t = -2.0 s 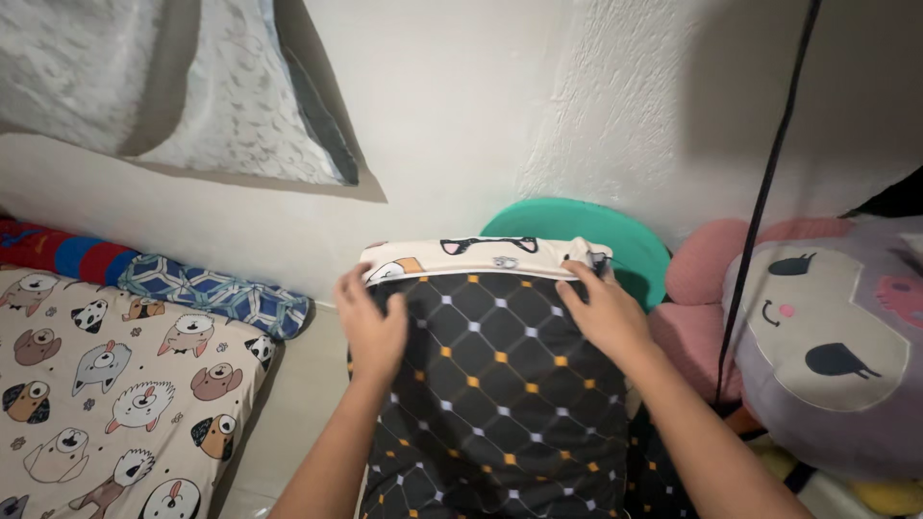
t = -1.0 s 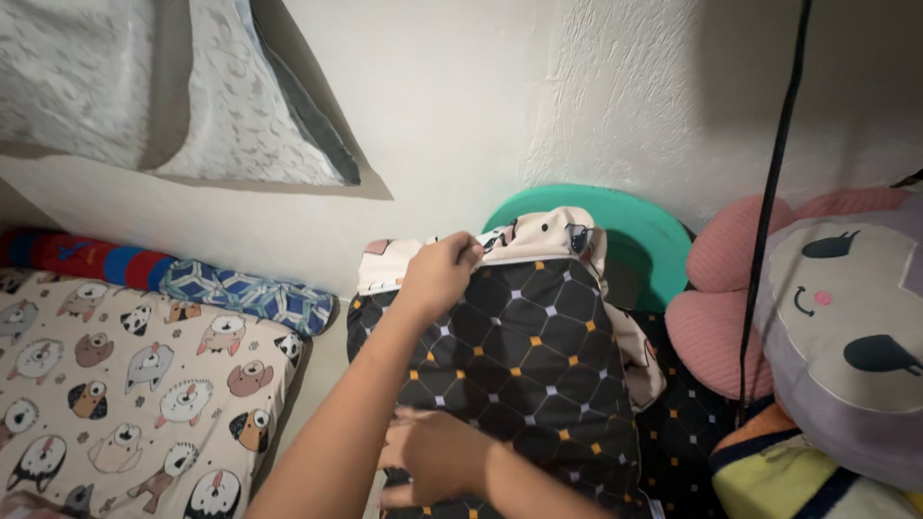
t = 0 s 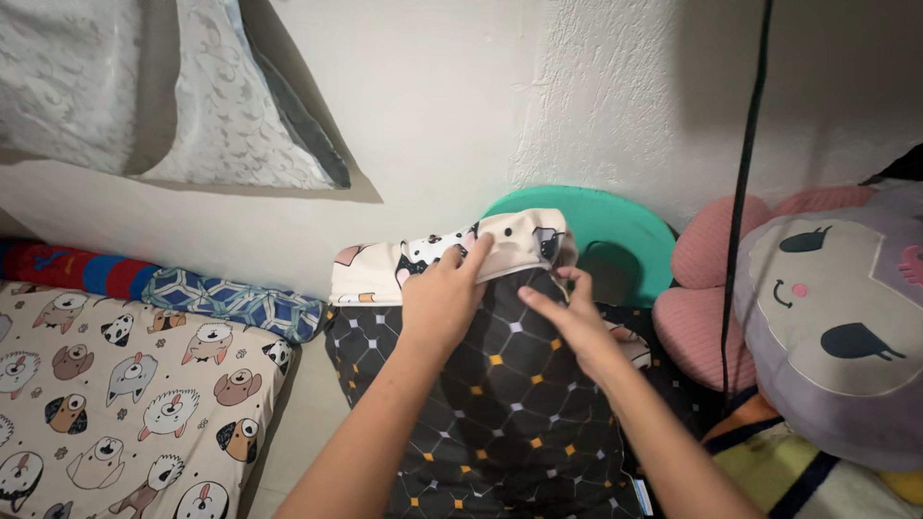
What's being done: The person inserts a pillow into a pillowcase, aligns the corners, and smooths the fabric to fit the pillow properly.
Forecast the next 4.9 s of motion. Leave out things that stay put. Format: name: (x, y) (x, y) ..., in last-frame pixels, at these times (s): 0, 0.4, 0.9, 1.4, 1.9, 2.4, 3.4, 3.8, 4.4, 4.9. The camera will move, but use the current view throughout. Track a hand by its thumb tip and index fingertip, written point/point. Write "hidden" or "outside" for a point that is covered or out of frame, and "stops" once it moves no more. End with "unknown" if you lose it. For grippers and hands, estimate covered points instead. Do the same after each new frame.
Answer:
black pillow with diamond pattern: (498, 396) (501, 416) (494, 423) (489, 427) (488, 445) (464, 449) (465, 440) (469, 437) (480, 429) (485, 454)
cream pillowcase with cartoon dogs: (454, 257) (453, 274) (450, 262) (453, 264) (455, 273) (451, 291) (461, 277) (478, 248) (481, 241) (477, 272)
left hand: (479, 282)/(486, 239) (532, 325)/(538, 297) (482, 317)/(490, 290) (435, 302)/(420, 296) (449, 337)/(443, 322) (349, 316)/(331, 297) (363, 294)/(352, 302) (392, 286)/(393, 275) (446, 303)/(423, 288) (424, 301)/(403, 286)
right hand: (530, 295)/(558, 278) (532, 268)/(574, 239) (527, 290)/(557, 253) (526, 304)/(549, 277) (501, 327)/(495, 298) (494, 377)/(493, 355) (503, 348)/(508, 316) (455, 293)/(455, 271) (440, 265)/(444, 257) (414, 356)/(411, 340)

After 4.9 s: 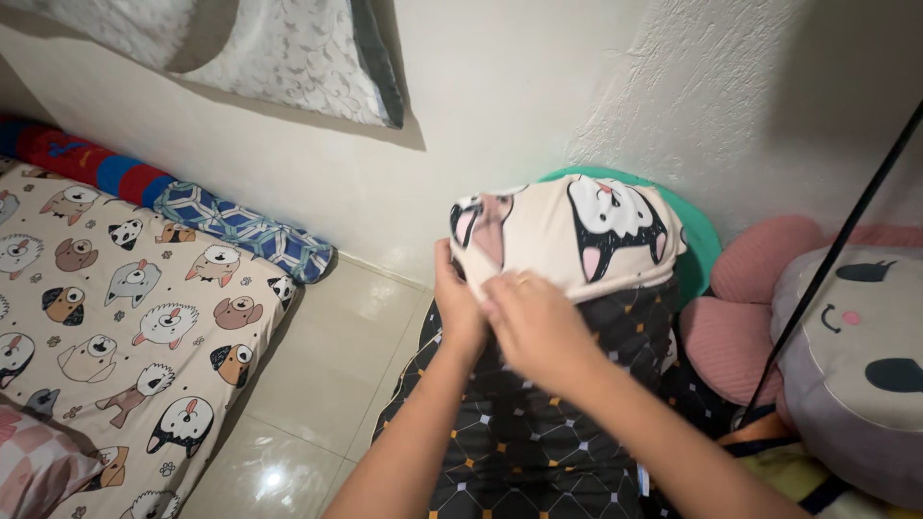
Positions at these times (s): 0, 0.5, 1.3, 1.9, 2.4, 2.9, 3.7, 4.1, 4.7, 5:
black pillow with diamond pattern: (541, 418) (533, 395) (555, 365) (562, 359) (551, 360) (549, 368) (559, 361) (557, 359) (500, 404) (495, 402)
cream pillowcase with cartoon dogs: (562, 235) (578, 202) (572, 182) (534, 192) (527, 192) (561, 219) (549, 200) (534, 166) (413, 206) (390, 215)
left hand: (492, 257)/(471, 238) (515, 215)/(501, 210) (536, 238)/(536, 213) (527, 260)/(486, 207) (502, 259)/(489, 219) (464, 259)/(474, 224) (566, 255)/(585, 221) (563, 205)/(578, 165) (494, 249)/(507, 226) (451, 240)/(454, 223)
right hand: (489, 307)/(488, 290) (495, 281)/(527, 190) (605, 213)/(613, 166) (528, 251)/(530, 200) (606, 225)/(608, 211) (586, 295)/(599, 276) (632, 261)/(632, 247) (576, 241)/(596, 195) (470, 246)/(483, 243) (488, 281)/(479, 251)

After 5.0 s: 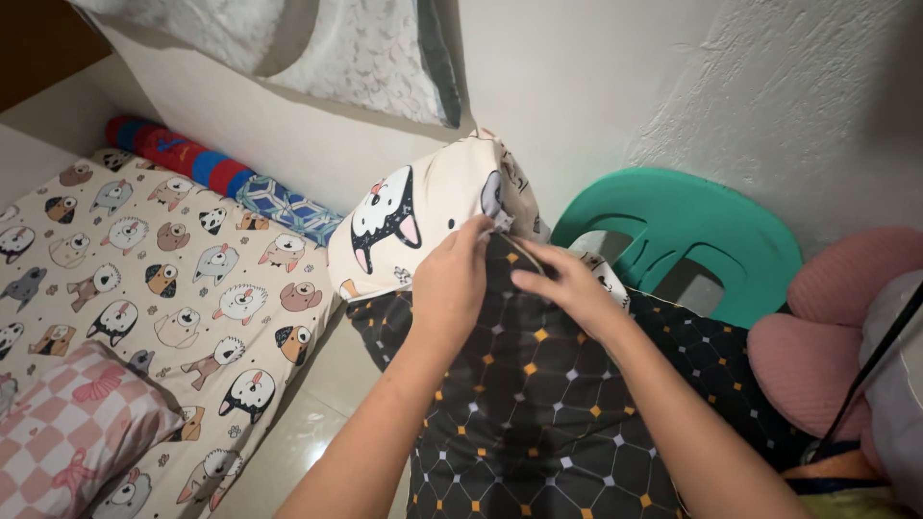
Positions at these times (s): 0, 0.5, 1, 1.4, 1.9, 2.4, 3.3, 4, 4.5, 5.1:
black pillow with diamond pattern: (519, 396) (512, 350) (593, 323) (516, 361) (498, 364) (510, 359) (491, 400) (593, 367) (582, 335) (618, 372)
cream pillowcase with cartoon dogs: (430, 213) (435, 135) (450, 83) (460, 205) (453, 202) (432, 210) (435, 223) (504, 143) (480, 91) (520, 177)
left hand: (484, 239)/(488, 223) (489, 172)/(459, 133) (433, 131)/(427, 117) (424, 232)/(431, 232) (426, 220)/(422, 217) (435, 225)/(442, 230) (407, 207)/(405, 214) (501, 226)/(491, 203) (579, 152)/(557, 144) (544, 229)/(531, 229)
right hand: (519, 281)/(514, 251) (503, 221)/(506, 209) (454, 199)/(482, 187) (470, 255)/(460, 244) (447, 269)/(465, 230) (494, 221)/(487, 217) (395, 330)/(431, 271) (553, 196)/(518, 169) (627, 65)/(623, 66) (568, 237)/(567, 163)

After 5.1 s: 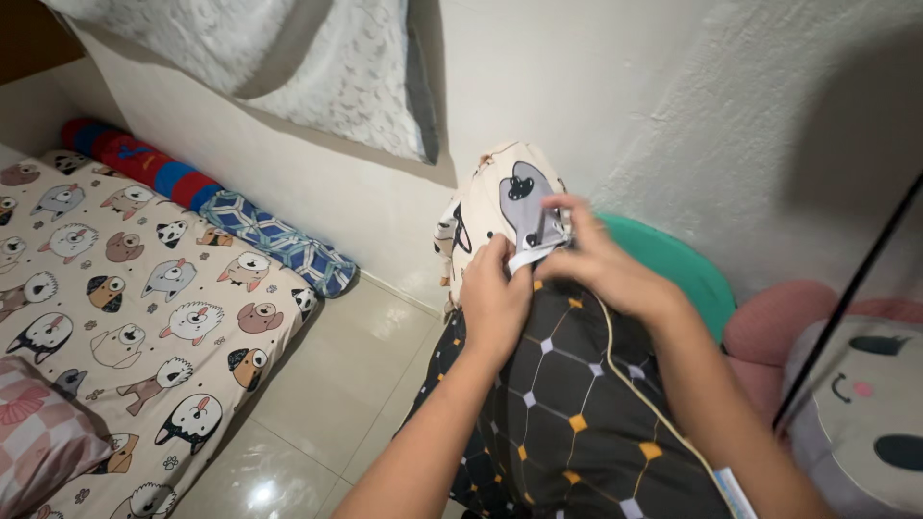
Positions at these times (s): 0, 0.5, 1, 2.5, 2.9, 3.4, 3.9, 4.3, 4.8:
black pillow with diamond pattern: (584, 396) (600, 426) (603, 358) (518, 387) (490, 404) (475, 406) (478, 382) (471, 395) (461, 405)
cream pillowcase with cartoon dogs: (502, 209) (512, 228) (548, 149) (520, 242) (508, 242) (499, 251) (490, 193) (507, 187) (540, 225)
left hand: (521, 258)/(508, 257) (567, 296)/(569, 276) (466, 242)/(469, 230) (529, 266)/(523, 262) (515, 281)/(510, 272) (418, 296)/(365, 272) (487, 287)/(451, 254) (488, 255)/(459, 220) (459, 244)/(443, 220)
right hand: (545, 267)/(545, 200) (565, 286)/(587, 223) (626, 217)/(660, 217) (427, 436)/(417, 390) (529, 309)/(538, 283) (519, 324)/(532, 315) (519, 236)/(529, 226) (488, 227)/(503, 219) (481, 318)/(484, 280)

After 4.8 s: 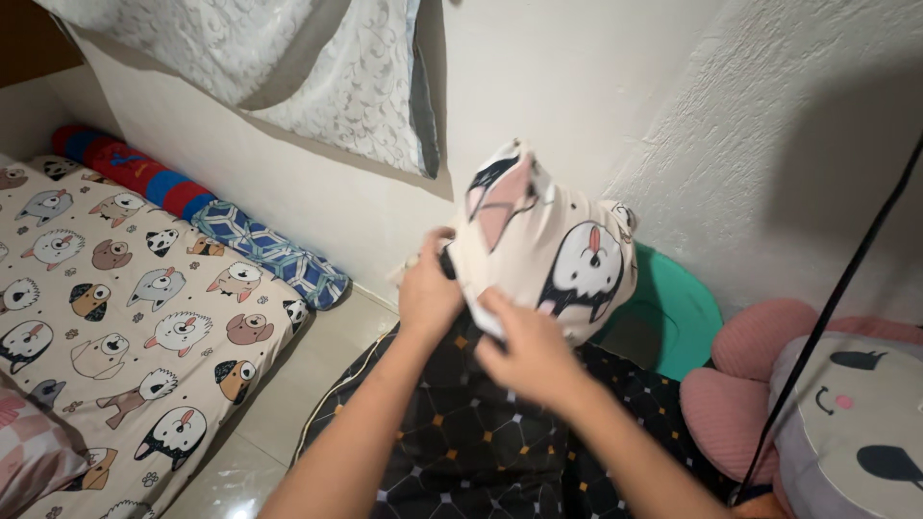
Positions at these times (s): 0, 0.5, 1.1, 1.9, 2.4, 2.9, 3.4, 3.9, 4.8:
black pillow with diamond pattern: (461, 425) (478, 387) (474, 409) (497, 418) (475, 435) (481, 424) (462, 422) (446, 437) (476, 413)
cream pillowcase with cartoon dogs: (541, 245) (511, 207) (530, 274) (548, 274) (543, 276) (539, 274) (527, 257) (495, 241) (517, 198)
left hand: (459, 262)/(444, 237) (535, 288)/(507, 250) (554, 278)/(499, 227) (551, 295)/(519, 243) (548, 293)/(513, 239) (527, 272)/(479, 235) (471, 332)/(456, 271) (453, 318)/(448, 293) (487, 217)/(498, 209)
right hand: (483, 336)/(486, 299) (525, 178)/(562, 153) (554, 265)/(559, 233) (612, 201)/(641, 179) (550, 181)/(560, 181) (606, 243)/(619, 249) (515, 298)/(522, 301) (479, 293)/(489, 287) (445, 360)/(539, 264)

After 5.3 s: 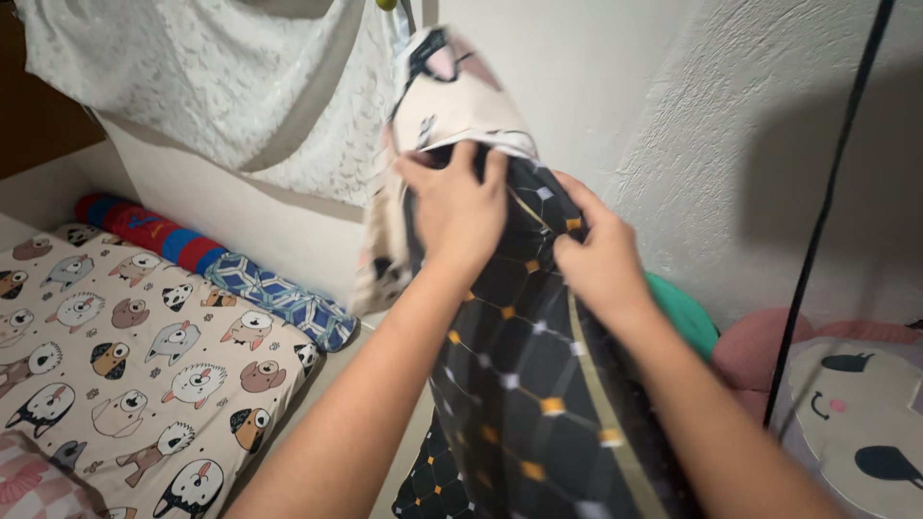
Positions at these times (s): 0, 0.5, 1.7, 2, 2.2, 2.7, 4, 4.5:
black pillow with diamond pattern: (541, 360) (549, 425) (538, 428) (540, 417) (555, 412) (572, 404) (595, 423) (595, 423)
cream pillowcase with cartoon dogs: (440, 123) (408, 290) (453, 293) (463, 293) (466, 290) (471, 294) (483, 304) (489, 301)
left hand: (494, 153)/(472, 141) (458, 304)/(467, 298) (453, 336)/(457, 304) (424, 354)/(418, 343) (433, 349)/(425, 333) (472, 355)/(472, 329) (494, 377)/(497, 348) (474, 369)/(442, 372)
right hand: (567, 242)/(553, 177) (566, 344)/(540, 303) (509, 337)/(534, 326) (499, 335)/(520, 297) (466, 386)/(474, 330) (475, 364)/(482, 319) (507, 382)/(508, 350) (520, 387)/(527, 323)

